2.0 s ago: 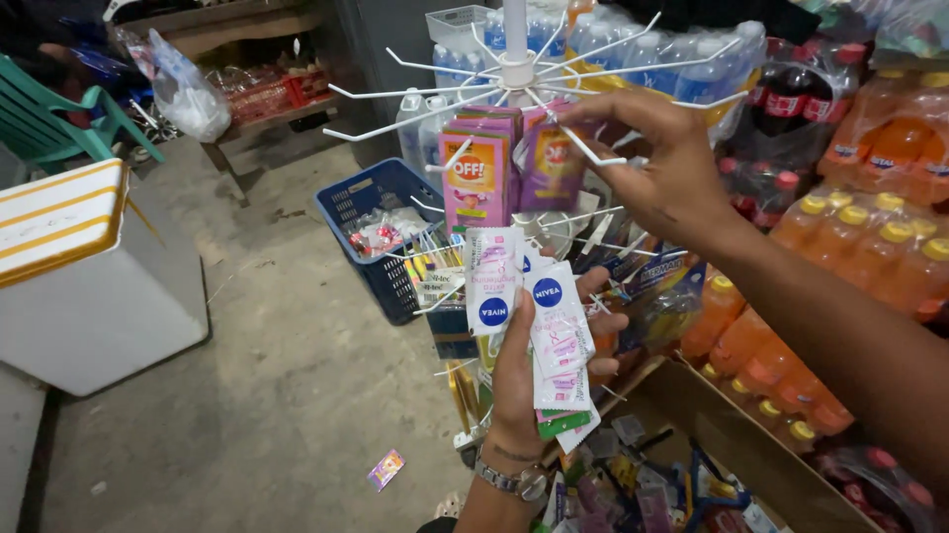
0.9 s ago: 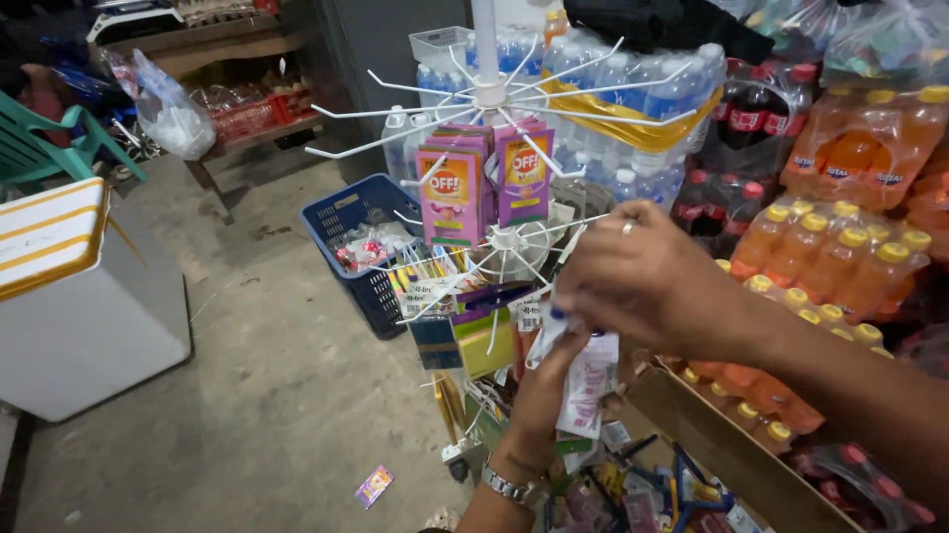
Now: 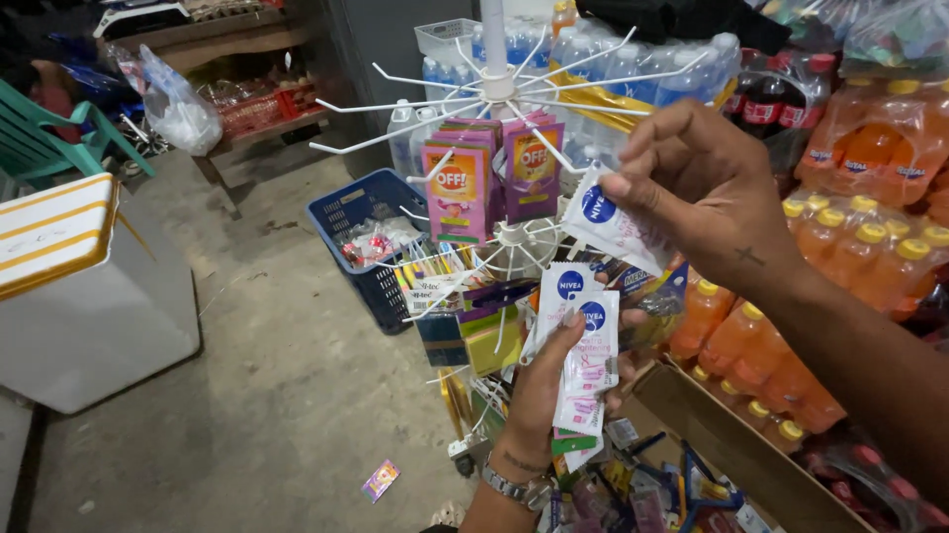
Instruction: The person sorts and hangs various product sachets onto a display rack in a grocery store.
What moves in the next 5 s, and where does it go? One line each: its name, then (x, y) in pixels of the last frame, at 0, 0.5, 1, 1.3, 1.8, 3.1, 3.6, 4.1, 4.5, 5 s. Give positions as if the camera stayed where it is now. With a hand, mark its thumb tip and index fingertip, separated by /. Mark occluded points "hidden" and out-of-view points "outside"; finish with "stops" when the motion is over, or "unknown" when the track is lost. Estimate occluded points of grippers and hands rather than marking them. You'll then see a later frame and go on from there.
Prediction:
white Nivea sachet: (615, 222) (605, 232) (593, 216) (544, 176) (514, 166) stops
white Nivea sachet: (592, 343) (576, 341) (570, 336) (561, 331) (555, 326) (592, 233) (534, 186) (544, 168) stops
white Nivea sachet: (562, 301) (545, 299) (545, 295) (532, 293) (522, 291) (522, 302) (475, 299) (535, 302) (580, 242) (571, 230)
white Nivea sachet: hidden hidden hidden hidden hidden (558, 375) (519, 363) (565, 378) (571, 382) (553, 379)
left hand: (573, 312)/(601, 282) (556, 311)/(589, 280) (555, 311)/(585, 279) (546, 308)/(572, 274) (532, 308)/(583, 299) (521, 303)/(585, 291) (472, 298)/(520, 268) (537, 308)/(595, 314) (563, 320)/(606, 308) (537, 315)/(590, 304)
right hand: (615, 186)/(628, 163) (610, 200)/(598, 164) (596, 186)/(579, 162) (560, 174)/(544, 128) (565, 331)/(561, 230) (631, 195)/(635, 165) (582, 177)/(563, 154) (558, 282)/(557, 266) (617, 197)/(618, 174) (604, 179)/(605, 164)

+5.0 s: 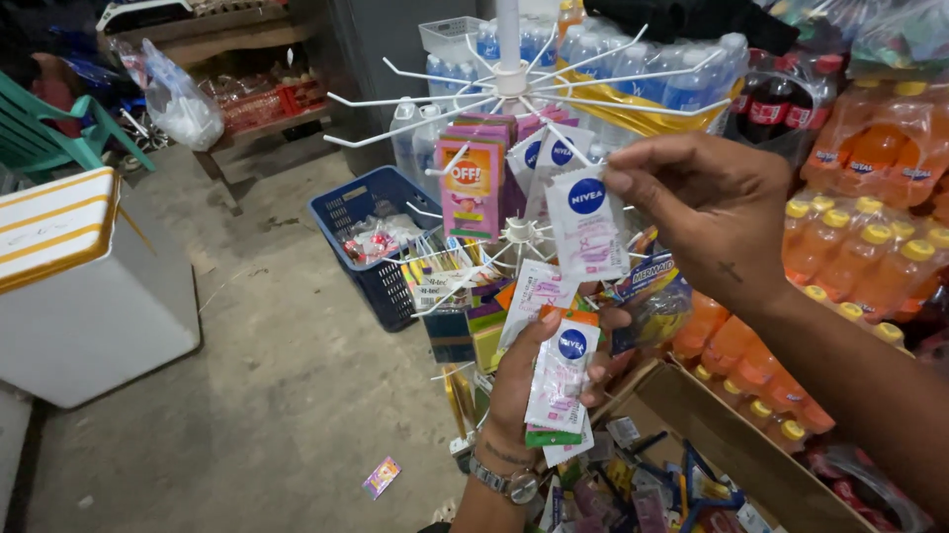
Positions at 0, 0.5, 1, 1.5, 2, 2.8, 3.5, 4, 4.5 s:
white Nivea sachet: (589, 225) (588, 223) (541, 173) (551, 171) (551, 171) (551, 171) hidden hidden hidden
white Nivea sachet: (537, 301) (530, 298) (539, 299) (582, 304) (624, 263) (615, 227) (548, 178) stops
white Nivea sachet: (564, 375) (558, 372) (563, 377) (589, 384) (553, 370) (551, 375) (548, 370) (564, 351) (582, 321)
left hand: (549, 310)/(601, 300) (542, 311)/(588, 291) (552, 313)/(590, 284) (599, 334)/(618, 309) (542, 317)/(572, 282) (541, 318)/(579, 281) (529, 311)/(570, 277) (527, 296)/(595, 286) (544, 311)/(587, 298)
right hand: (620, 175)/(622, 160) (610, 178)/(613, 154) (564, 173)/(565, 112) (597, 302)/(574, 273) (632, 289)/(604, 234) (630, 246)/(617, 148) (557, 216)/(563, 127) (560, 368)/(566, 289) (587, 311)/(588, 268)

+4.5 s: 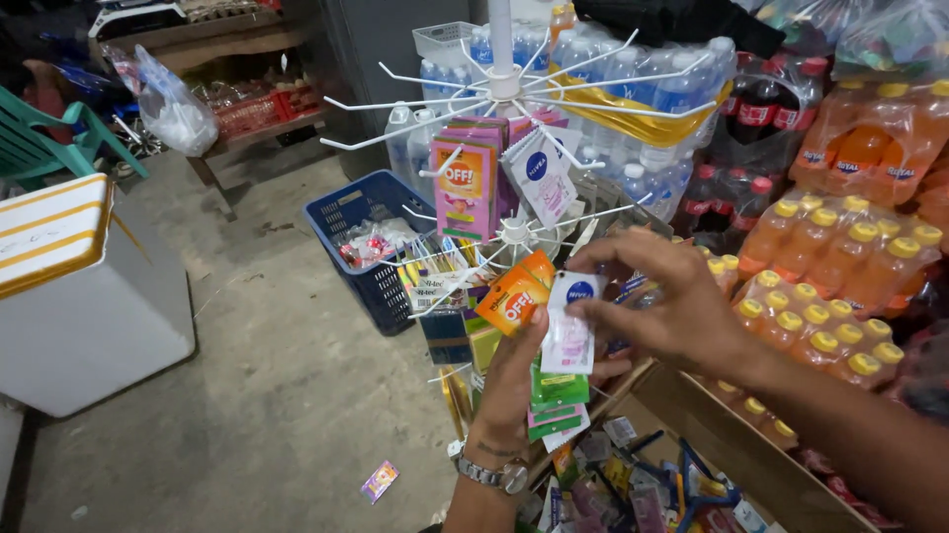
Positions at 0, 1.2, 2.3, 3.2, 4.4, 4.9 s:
white Nivea sachet: (572, 321) (551, 195) (552, 173) hidden hidden hidden
orange and green OFF! sachet: (559, 385) (523, 336) (613, 233) (558, 179) (557, 168) (557, 168)
white Nivea sachet: (565, 434) (561, 428) (586, 429) (562, 414) (630, 219) (645, 198)
pink OFF! sachet: (555, 422) (550, 397) (574, 368) (525, 352) (482, 347) (483, 347)
orange and green OFF! sachet: hidden (457, 315) (505, 326) (448, 324) (401, 349) (399, 349)
orange and green OFF! sachet: hidden (469, 278) (522, 290) (459, 285) (393, 312) (392, 311)
left hand: (535, 311)/(578, 298) (488, 304)/(529, 286) (565, 316)/(579, 313) (492, 303)/(522, 296) (421, 315)/(444, 297) (420, 317)/(443, 297)
right hand: (578, 310)/(578, 268) (578, 172)/(570, 144) (615, 234)/(621, 164) (564, 191)/(600, 115) (670, 253)/(672, 232) (673, 247)/(672, 219)

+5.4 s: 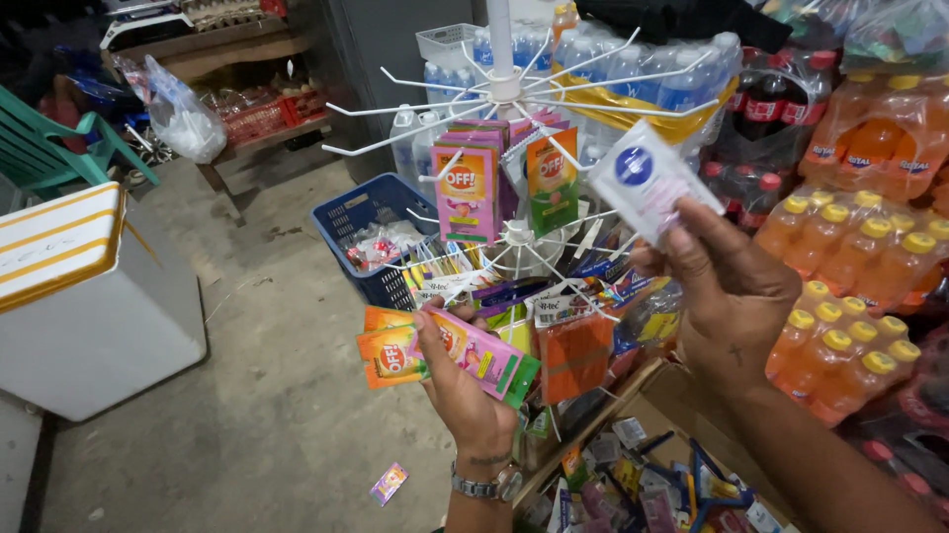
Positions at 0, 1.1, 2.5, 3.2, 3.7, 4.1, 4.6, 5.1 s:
white Nivea sachet: (652, 184) (636, 180) (555, 177) (555, 177) (555, 177) hidden hidden hidden
pink OFF! sachet: (482, 355) (479, 357) (655, 291) (631, 231) (615, 208) (577, 190) (557, 183) (557, 183)
orange and green OFF! sachet: hidden hidden (625, 342) (578, 322) (560, 322) (542, 310) (528, 287) (586, 284)
orange and green OFF! sachet: (396, 357) (395, 358) (545, 327) (482, 337) (459, 338) (447, 338) (449, 336) (467, 335)
orange and green OFF! sachet: (389, 318) (388, 320) (535, 283) (477, 286) (454, 285) (441, 286) (440, 288) (464, 283)
left hand: (417, 326)/(441, 304) (416, 326)/(439, 304) (586, 319)/(585, 284) (533, 312)/(538, 276) (514, 315)/(508, 278) (505, 314)/(506, 283) (497, 307)/(509, 292) (497, 311)/(517, 286)
right hand: (678, 238)/(680, 208) (658, 230)/(661, 198) (654, 316)/(663, 292) (656, 310)/(650, 267) (639, 298)/(622, 239) (611, 274)/(585, 217) (586, 313)/(597, 267) (628, 304)/(620, 274)

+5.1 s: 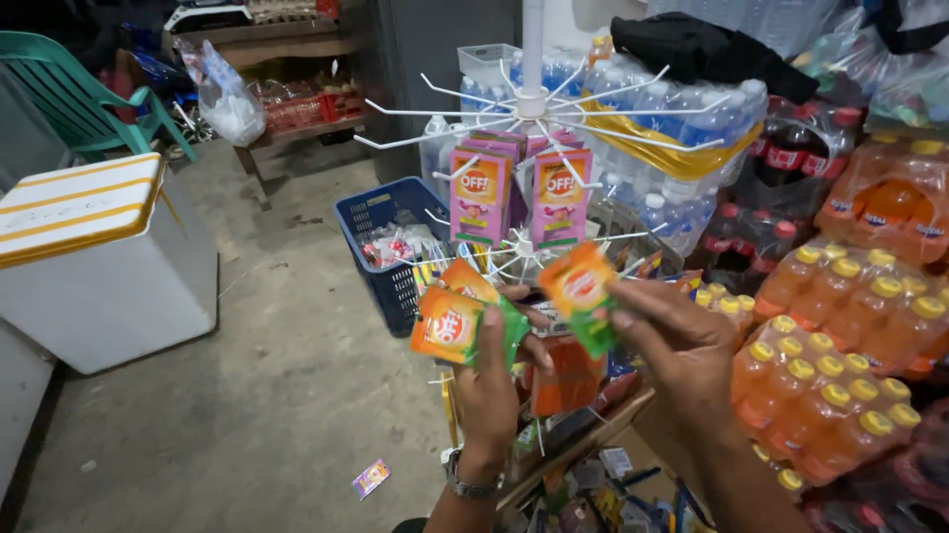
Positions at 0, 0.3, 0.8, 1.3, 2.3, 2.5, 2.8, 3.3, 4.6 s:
orange and green OFF! sachet: (584, 298) (621, 238) (598, 231) (559, 203) (559, 203) hidden hidden hidden hidden
orange and green OFF! sachet: (463, 329) (478, 322) (495, 314) (518, 308) (565, 225) (564, 194) (554, 197) (554, 197) hidden
orange and green OFF! sachet: (467, 281) (487, 279) (478, 293) (469, 308) (507, 318) (509, 312) (536, 311) (587, 242) hidden
left hand: (494, 311)/(518, 292) (468, 319)/(535, 309) (482, 309)/(542, 298) (519, 310)/(532, 311) (502, 322)/(523, 308) (506, 316)/(529, 308) (538, 318)/(556, 300) (567, 338)/(581, 325) outside
right hand: (622, 322)/(618, 291) (644, 290)/(649, 238) (616, 280)/(622, 224) (575, 276)/(575, 241) (588, 233)/(587, 198) (569, 237)/(579, 191) (558, 307)/(572, 255) (616, 231)/(621, 198) (737, 454)/(736, 445)

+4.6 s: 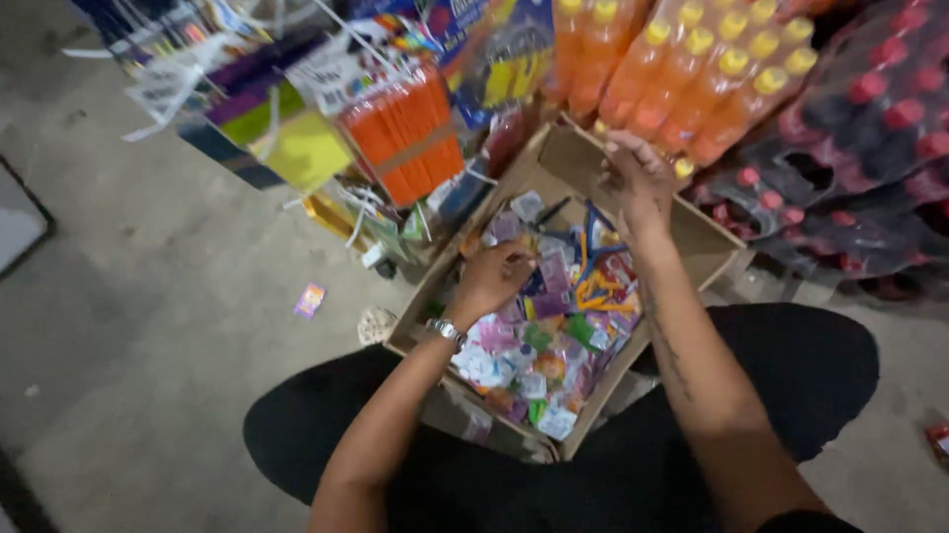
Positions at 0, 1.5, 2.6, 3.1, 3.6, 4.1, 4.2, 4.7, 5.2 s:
bunch of assorted sachets: hidden hidden (544, 349) (540, 351) (553, 344) (572, 253) (558, 241) (413, 143) (207, 84)
left hand: (534, 265)/(531, 263) (522, 332)/(505, 323) (556, 347)/(557, 343) (567, 342)/(561, 326) (581, 334)/(579, 316) (572, 280)/(568, 273) (561, 248)/(560, 232) (429, 175)/(433, 117) (308, 120)/(326, 50)
right hand: (615, 147)/(614, 139) (551, 343)/(563, 335) (546, 326)/(543, 324) (540, 336)/(548, 339) (533, 341)/(541, 357) (593, 276)/(609, 272) (592, 251)/(600, 235) (453, 150)/(476, 28) (171, 36)/outside

